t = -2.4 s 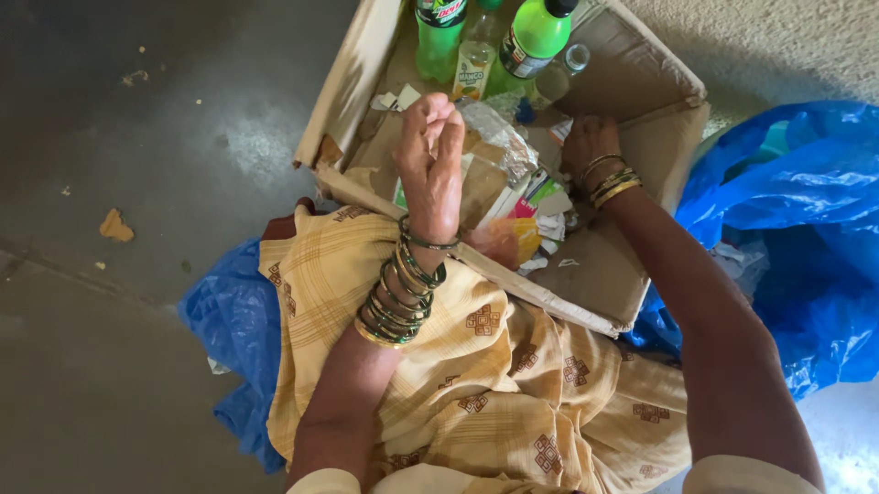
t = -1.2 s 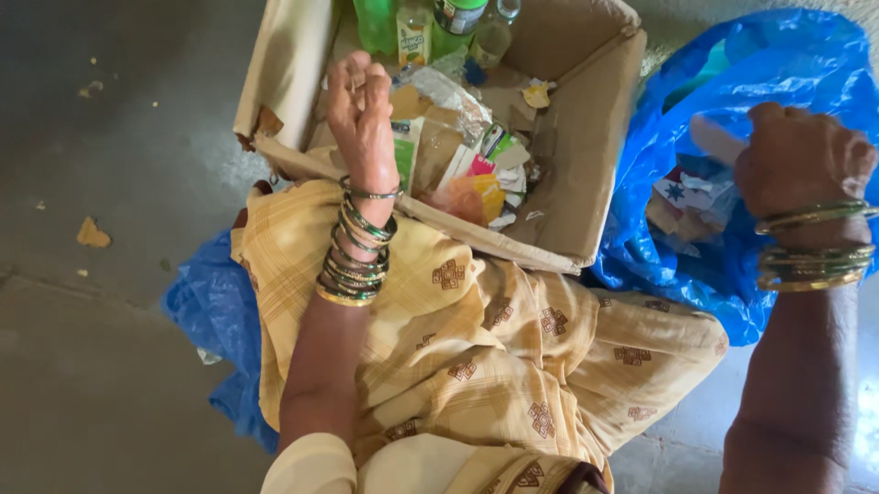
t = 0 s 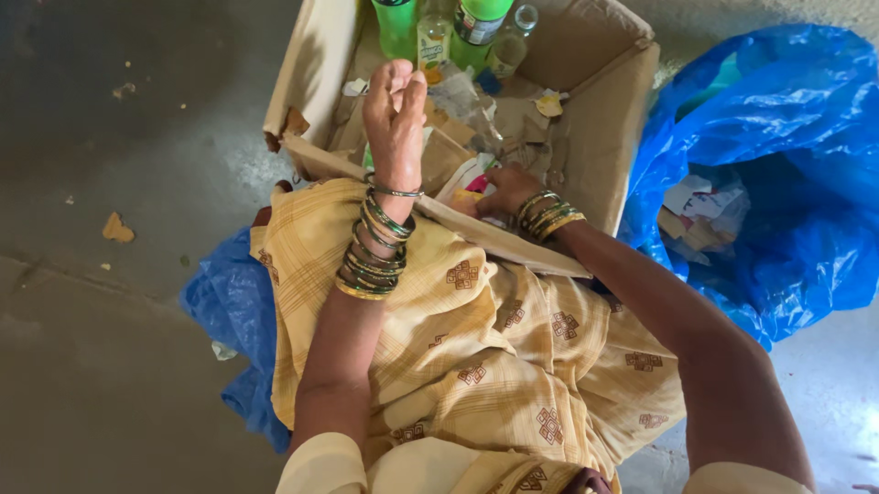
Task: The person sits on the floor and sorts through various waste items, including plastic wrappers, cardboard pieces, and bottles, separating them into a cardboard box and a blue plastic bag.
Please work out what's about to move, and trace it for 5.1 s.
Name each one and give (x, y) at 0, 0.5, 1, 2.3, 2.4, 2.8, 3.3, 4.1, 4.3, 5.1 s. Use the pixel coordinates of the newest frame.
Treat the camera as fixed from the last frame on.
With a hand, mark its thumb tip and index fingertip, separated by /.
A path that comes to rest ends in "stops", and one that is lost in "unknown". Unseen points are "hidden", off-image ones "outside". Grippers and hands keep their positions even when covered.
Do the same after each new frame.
yellow plastic wrapper: (467, 203) (506, 199) (578, 178) (527, 184) (527, 193) (529, 197) (530, 195) (545, 216) (544, 215) (538, 202)
pink and white packet: (471, 180) (507, 155) (627, 131) (567, 159) (575, 169) (575, 178) (580, 178) (604, 217) (606, 215) (607, 204)
torn brown cardboard piece: (444, 156) (519, 118) (647, 83) (610, 108) (648, 133) (696, 152) (726, 190) (764, 238) stops
large clear plastic bag: hidden (458, 139) (608, 77) (599, 98) (613, 105) (624, 105) (632, 106) (686, 148) (686, 141) (830, 224)
small translucent plastic pouch: hidden hidden (540, 134) (488, 136) (493, 138) (497, 144) (500, 140) (539, 154) (543, 150) (524, 135)
green and white carton piece: hidden hidden hidden (561, 178) (561, 190) (563, 202) (567, 202) (577, 232) (580, 232) (585, 217)
left hand: (417, 78)/(414, 81) (427, 86)/(427, 95) (443, 108)/(450, 76) (521, 153)/(517, 134) (526, 161)/(525, 144) (526, 165)/(527, 146) (531, 165)/(526, 141) (551, 194)/(550, 163) (549, 196)/(549, 165) (543, 179)/(538, 152)
right hand: (479, 212)/(486, 189) (532, 184)/(539, 172) (610, 163)/(609, 154) (630, 161)/(616, 153) (628, 161)/(617, 150) (672, 176)/(665, 168) (702, 215)/(703, 197) (632, 146)/(630, 142) (641, 140)/(638, 143) (823, 238)/(826, 236)

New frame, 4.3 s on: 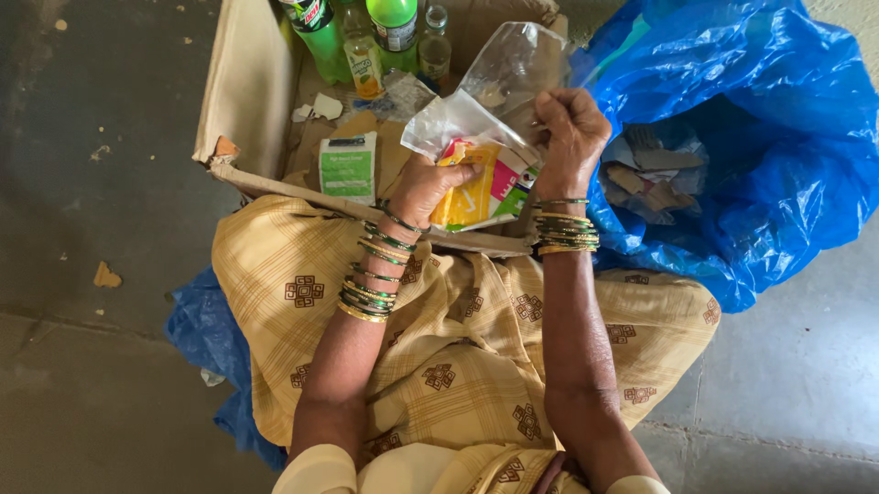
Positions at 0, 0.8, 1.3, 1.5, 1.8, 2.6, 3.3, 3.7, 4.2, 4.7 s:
yellow plastic wrapper: (466, 187) (454, 175) (463, 182) (464, 187) (466, 183) (452, 171) (462, 171) (454, 170) stops
pink and white packet: (501, 170) (494, 157) (506, 172) (491, 170) (485, 160) (486, 131) (489, 137) (625, 131) (654, 188) (654, 188)
large clear plastic bag: (514, 74) (746, 138) (645, 154) (645, 154) (645, 154) (645, 154) (645, 154) hidden hidden hidden
small translucent plastic pouch: (444, 123) (418, 112) (442, 118) (443, 119) (488, 90) (730, 148) (662, 166) hidden hidden hidden
green and white carton piece: (512, 199) (509, 182) (514, 192) (510, 204) (524, 186) (716, 181) (655, 189) hidden hidden hidden
cardboard scrap with white strip: hidden hidden hidden hidden hidden hidden hidden (500, 179) (505, 158) (528, 156)
left hand: (476, 170)/(473, 141) (464, 154)/(457, 130) (471, 162)/(466, 133) (474, 169)/(473, 143) (474, 171)/(478, 153) (458, 152)/(458, 136) (465, 160)/(469, 138) (460, 157)/(457, 140) (456, 147)/(453, 133) (455, 150)/(453, 136)
right hand: (544, 96)/(543, 100) (769, 159)/(773, 156) (547, 154)/(555, 135) (516, 133)/(518, 130) (554, 119)/(550, 123) (736, 192)/(730, 194) (522, 146)/(517, 150) (663, 165)/(661, 173) (651, 170)/(637, 161) (554, 161)/(545, 161)

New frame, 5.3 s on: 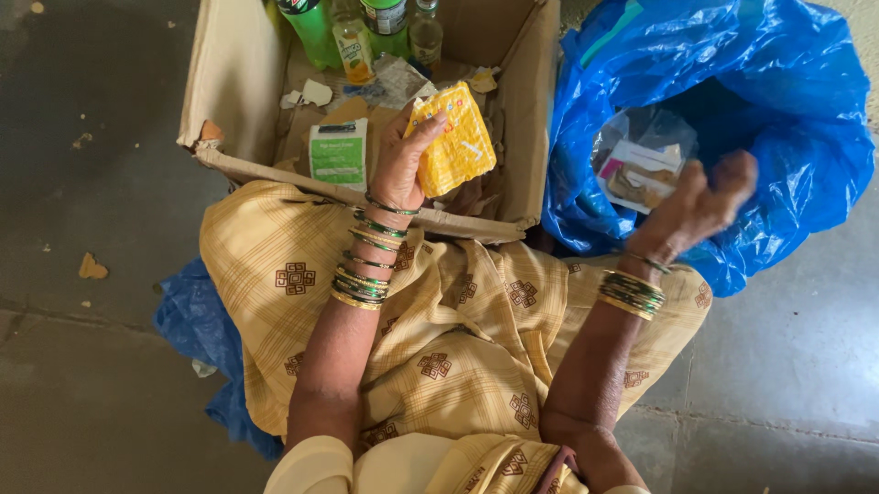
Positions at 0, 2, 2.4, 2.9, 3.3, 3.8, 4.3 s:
yellow plastic wrapper: (453, 139) (614, 190) hidden hidden hidden hidden hidden
white card scraps: hidden (649, 125) (653, 178) stops
green and white packet with cardboard scraps: (338, 154) (338, 154) (338, 154) (338, 154) (338, 154) (377, 148) (432, 94)
silver foil wrapper: (427, 102) (427, 102) (427, 102) (419, 122) (431, 140) (456, 94) (495, 21)
left hand: (440, 119)/(444, 102) (369, 86)/(404, 86) (322, 75)/(335, 80) (275, 68)/(287, 65) (269, 65)/(277, 55) (280, 68)/(291, 63) (342, 80)/(363, 93)
right hand: (694, 162)/(731, 146) (658, 150)/(656, 136) (488, 117)/(507, 73) (389, 121)/(411, 84) (357, 151)/(364, 118) (383, 143)/(385, 118) (466, 91)/(478, 56)

